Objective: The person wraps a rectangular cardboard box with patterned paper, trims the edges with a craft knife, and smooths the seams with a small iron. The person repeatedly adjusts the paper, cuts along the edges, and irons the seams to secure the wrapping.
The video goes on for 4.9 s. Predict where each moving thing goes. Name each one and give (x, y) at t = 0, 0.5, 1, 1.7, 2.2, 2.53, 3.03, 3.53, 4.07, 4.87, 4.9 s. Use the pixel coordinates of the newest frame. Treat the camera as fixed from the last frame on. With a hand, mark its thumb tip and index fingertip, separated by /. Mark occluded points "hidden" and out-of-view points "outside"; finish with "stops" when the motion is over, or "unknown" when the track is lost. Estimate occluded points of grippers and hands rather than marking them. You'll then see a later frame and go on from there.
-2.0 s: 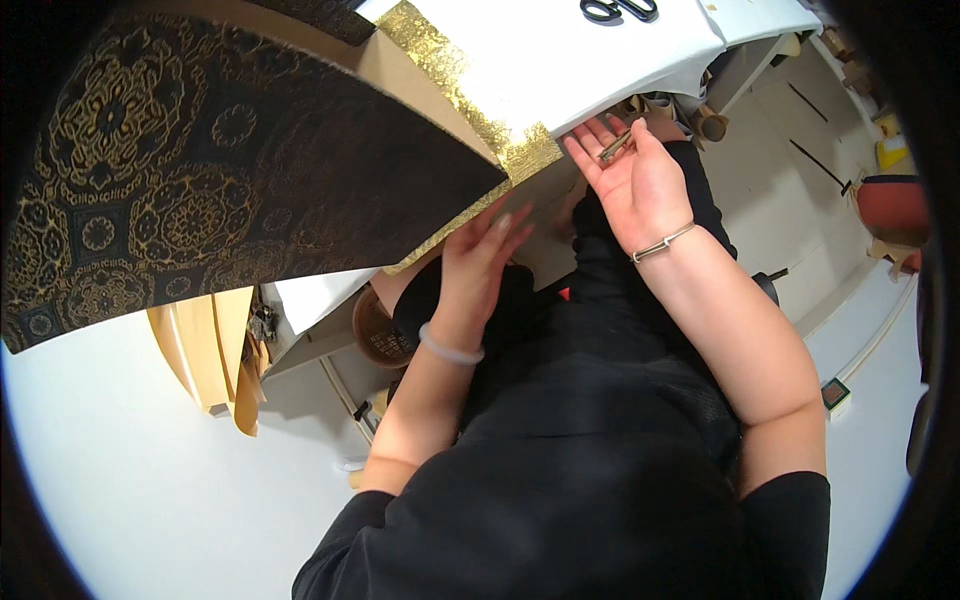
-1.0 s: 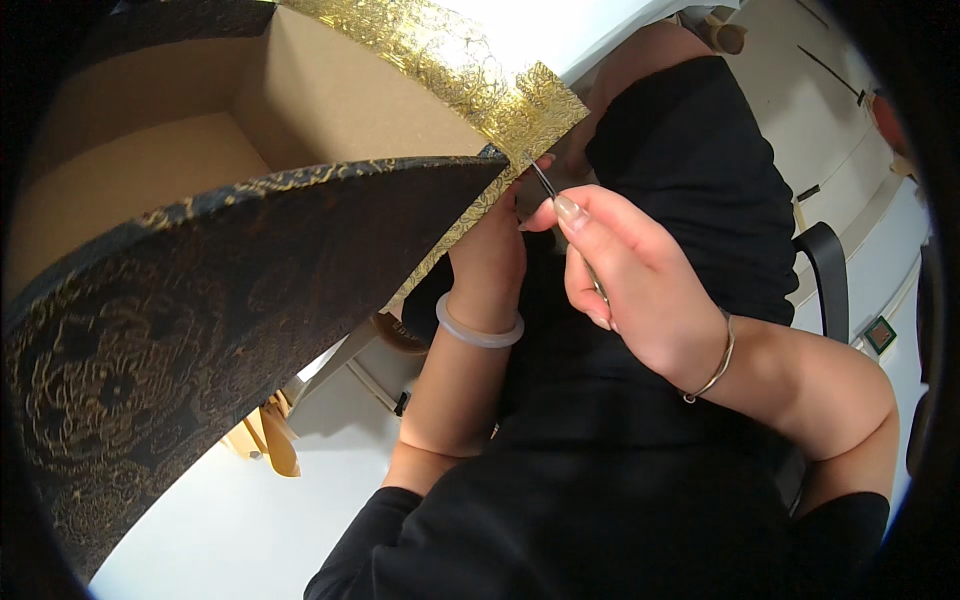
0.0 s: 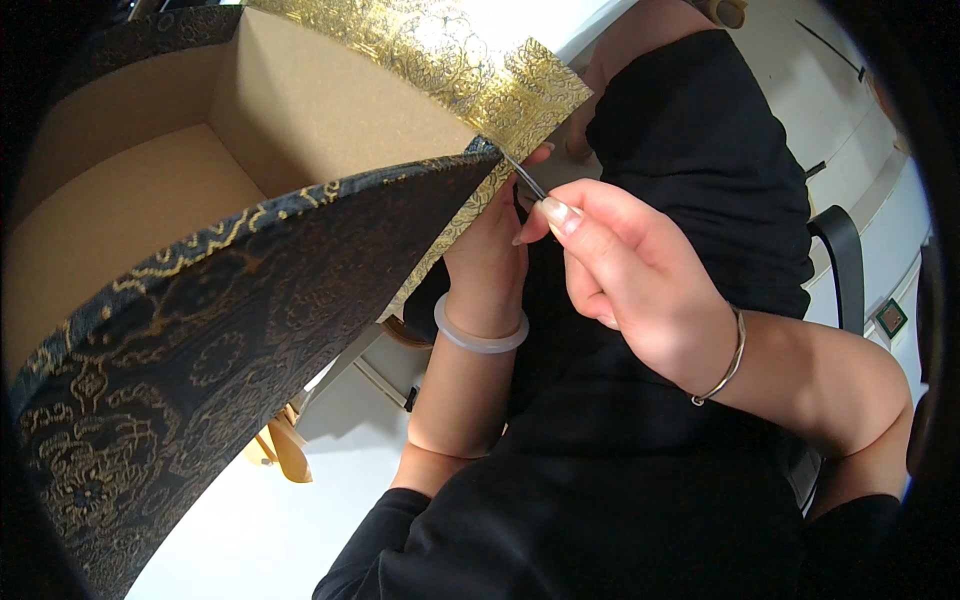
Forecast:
cardboard box covered in black and gold patterned paper: (233, 255) (236, 252) (235, 250) (245, 248) (248, 248) (249, 246) (250, 247) (249, 248) (222, 261) (352, 209) (352, 209)
small metal snips: (549, 206) (551, 201) (554, 199) (550, 196) (551, 198) (552, 197) (554, 198) (559, 198) (589, 216) (488, 366) (483, 363)
left hand: (494, 146)/(510, 123) (497, 146)/(510, 121) (495, 145)/(508, 116) (493, 147)/(508, 119) (496, 146)/(511, 121) (497, 148)/(509, 120) (496, 145)/(510, 119) (494, 143)/(510, 115) (499, 136)/(499, 109) (382, 356)/(380, 331) (363, 368)/(356, 341)
right hand: (562, 203)/(532, 240) (566, 196)/(536, 243) (569, 195)/(539, 242) (563, 192)/(537, 241) (565, 194)/(539, 242) (564, 196)/(540, 240) (566, 197)/(545, 243) (572, 200)/(547, 244) (592, 204)/(564, 243) (466, 349)/(468, 367) (465, 342)/(465, 360)

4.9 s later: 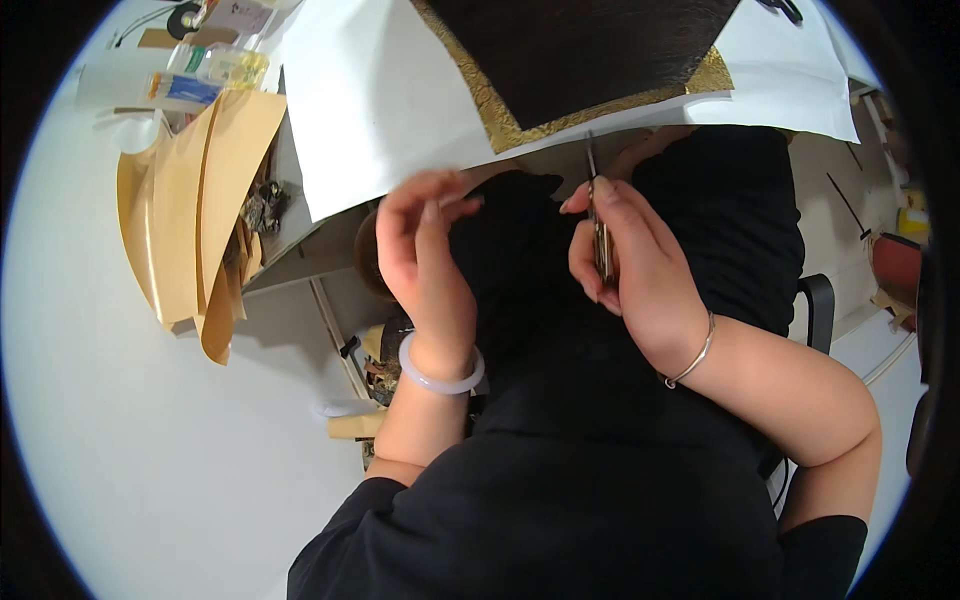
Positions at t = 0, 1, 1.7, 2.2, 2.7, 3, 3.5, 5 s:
cardboard box covered in black and gold patterned paper: (582, 45) (598, 52) (576, 64) (573, 67) (573, 68) stops
small metal snips: (598, 217) (551, 197) (546, 196) stops
left hand: (433, 198)/(442, 169) (489, 125)/(520, 132) (479, 124)/(518, 132) (479, 124)/(517, 130) unknown
right hand: (604, 182)/(572, 216) (553, 178)/(532, 207) (550, 174)/(527, 207) stops

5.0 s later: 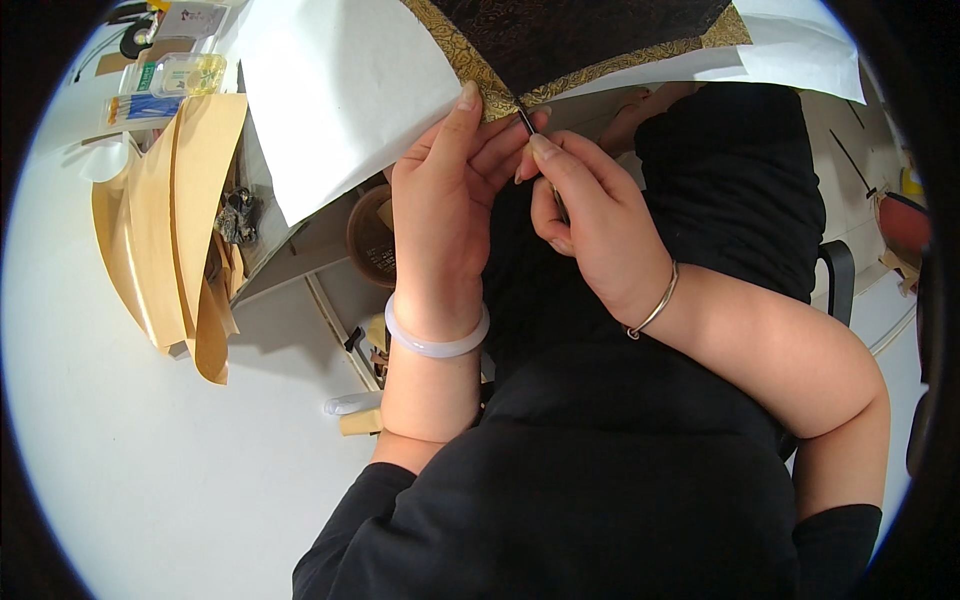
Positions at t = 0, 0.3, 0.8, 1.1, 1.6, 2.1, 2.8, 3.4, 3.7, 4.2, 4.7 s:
cardboard box covered in black and gold patterned paper: (570, 30) (569, 29) (528, 18) (509, 10) outside outside hidden hidden outside hidden outside
small metal snips: (546, 162) (546, 161) (545, 162) (544, 162) (537, 152) (535, 146) hidden hidden hidden hidden hidden
left hand: (461, 92)/(504, 101) (461, 92)/(500, 102) (460, 95)/(499, 108) (458, 97)/(501, 103) (456, 98)/(498, 99) (455, 99)/(492, 111) (392, 181)/(272, 136) (394, 78)/(64, 162) (209, 123)/(131, 112) unknown

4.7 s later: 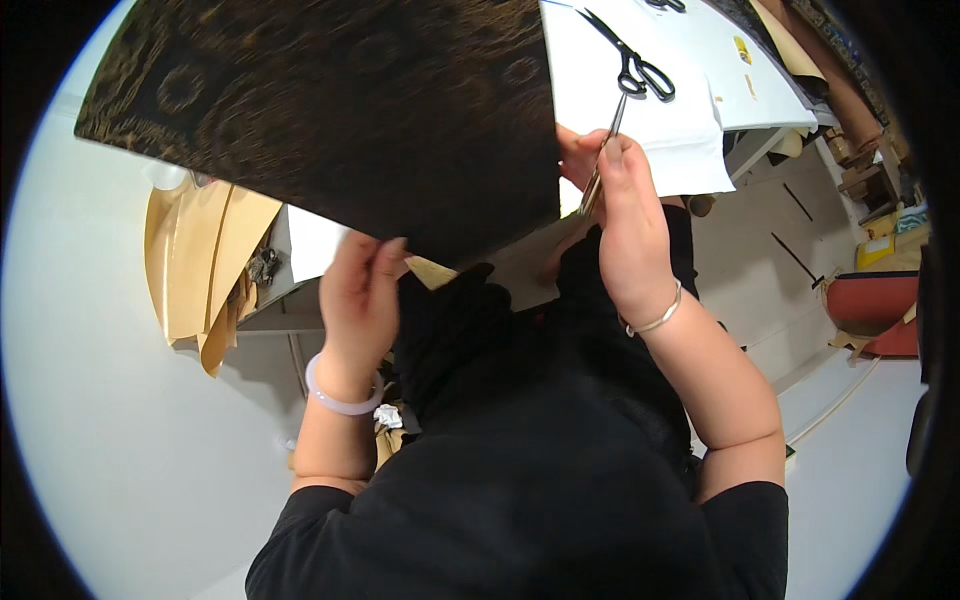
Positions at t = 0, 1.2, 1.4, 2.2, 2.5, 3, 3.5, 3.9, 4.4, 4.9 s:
cardboard box covered in black and gold patterned paper: (360, 112) (352, 154) (352, 153) (532, 84) (535, 82) (533, 77) (540, 83) (547, 66) (546, 67) (531, 70)
small metal snips: (603, 157) (590, 245) (592, 242) (599, 235) (603, 237) (608, 237) (611, 238) hidden hidden hidden
left hand: (389, 246)/(394, 222) (430, 282)/(446, 277) (433, 271)/(445, 269) (461, 264)/(473, 263) (469, 265)/(480, 273) (477, 265)/(487, 265) (469, 260)/(472, 248) (481, 258)/(489, 254) (472, 263)/(481, 261) (487, 268)/(486, 239)
right hand: (618, 143)/(577, 140) (553, 248)/(552, 257) (552, 252)/(553, 257) (565, 246)/(562, 254) (577, 240)/(571, 250) (580, 246)/(578, 253) (578, 242)/(578, 243) (573, 243)/(571, 244) (567, 239)/(563, 239) (572, 254)/(553, 245)

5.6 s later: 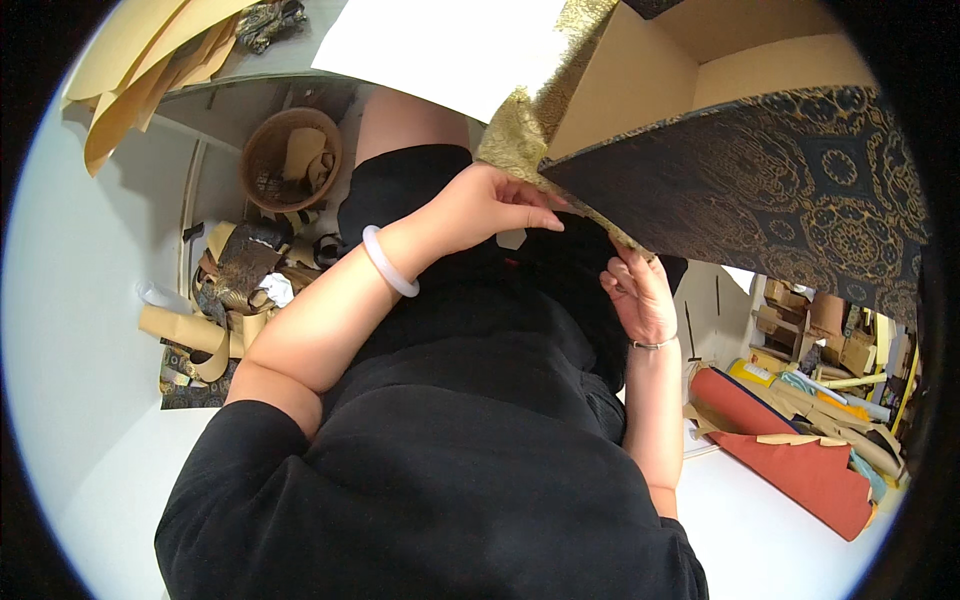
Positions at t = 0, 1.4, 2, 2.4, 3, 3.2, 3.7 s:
cardboard box covered in black and gold patterned paper: (735, 135) (739, 151) (739, 151) (738, 151) (770, 167) stops
left hand: (554, 213)/(558, 204) (503, 148)/(526, 189) (502, 147)/(523, 187) (504, 148)/(524, 188) (495, 145)/(525, 165) (508, 154)/(519, 165) (553, 207)/(555, 134)
right hand: (638, 252)/(622, 231) (672, 259)/(661, 263) (668, 257)/(658, 266) (669, 259)/(662, 270) (694, 273)/(666, 254) (692, 272)/(672, 261) (755, 232)/(758, 224)

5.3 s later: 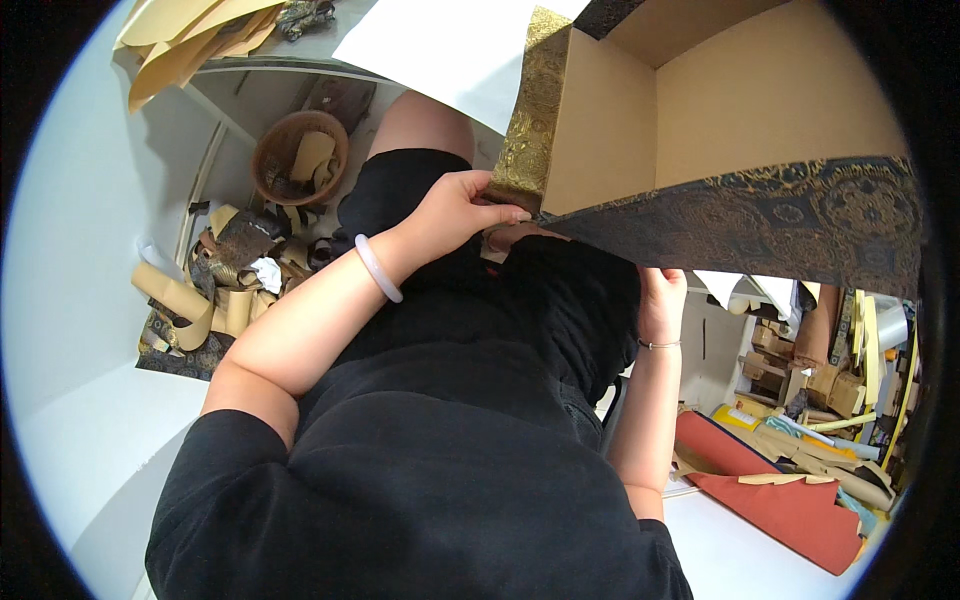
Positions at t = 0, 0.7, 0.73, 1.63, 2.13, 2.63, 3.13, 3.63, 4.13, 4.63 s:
cardboard box covered in black and gold patterned paper: (720, 157) (718, 167) (718, 169) (704, 173) (703, 173) (708, 168) (713, 157) (715, 152) (721, 153) (739, 108)
left hand: (522, 212)/(523, 195) (516, 237)/(516, 203) (516, 238)/(516, 206) (513, 238)/(521, 220) (512, 237)/(521, 235) (503, 210)/(519, 214) (505, 207)/(517, 215) (504, 206)/(514, 223) (491, 197)/(493, 193) (649, 225)/(635, 193)
right hand: (641, 250)/(638, 242) (650, 268)/(642, 257) (651, 268)/(643, 257) (662, 272)/(650, 258) (661, 272)/(649, 257) (678, 275)/(658, 271) (647, 270)/(635, 268) (660, 274)/(647, 268) (714, 279)/(679, 281) (763, 283)/(726, 214)

